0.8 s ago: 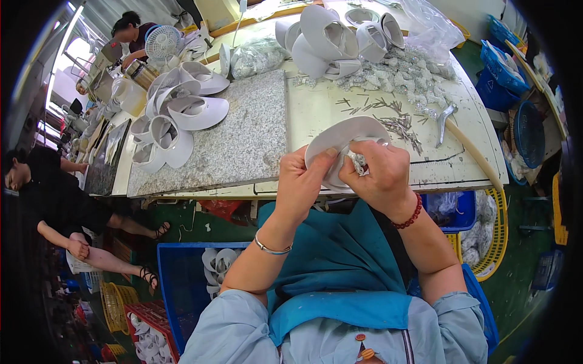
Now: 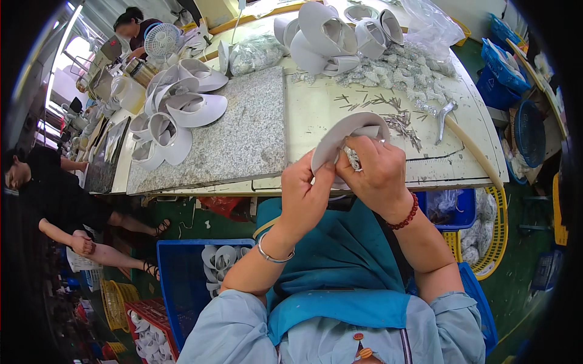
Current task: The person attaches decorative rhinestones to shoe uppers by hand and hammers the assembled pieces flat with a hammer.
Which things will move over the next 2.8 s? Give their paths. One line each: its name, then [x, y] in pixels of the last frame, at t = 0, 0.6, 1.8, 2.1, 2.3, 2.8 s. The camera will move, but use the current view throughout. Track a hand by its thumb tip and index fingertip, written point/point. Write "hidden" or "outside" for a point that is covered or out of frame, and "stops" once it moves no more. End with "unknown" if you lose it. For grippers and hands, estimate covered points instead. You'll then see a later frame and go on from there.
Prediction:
white shoe upper: [344, 140] [346, 140] [350, 143] [350, 141] [350, 151] [353, 154]
left hand: [330, 164]/[337, 155] [336, 162]/[342, 148] [335, 154]/[341, 154] [336, 154]/[342, 145] [346, 163]/[348, 145] [350, 167]/[351, 149]
right hand: [343, 151]/[354, 151] [347, 164]/[348, 144] [353, 160]/[354, 156] [355, 156]/[356, 151] [359, 161]/[362, 153] [363, 158]/[366, 150]

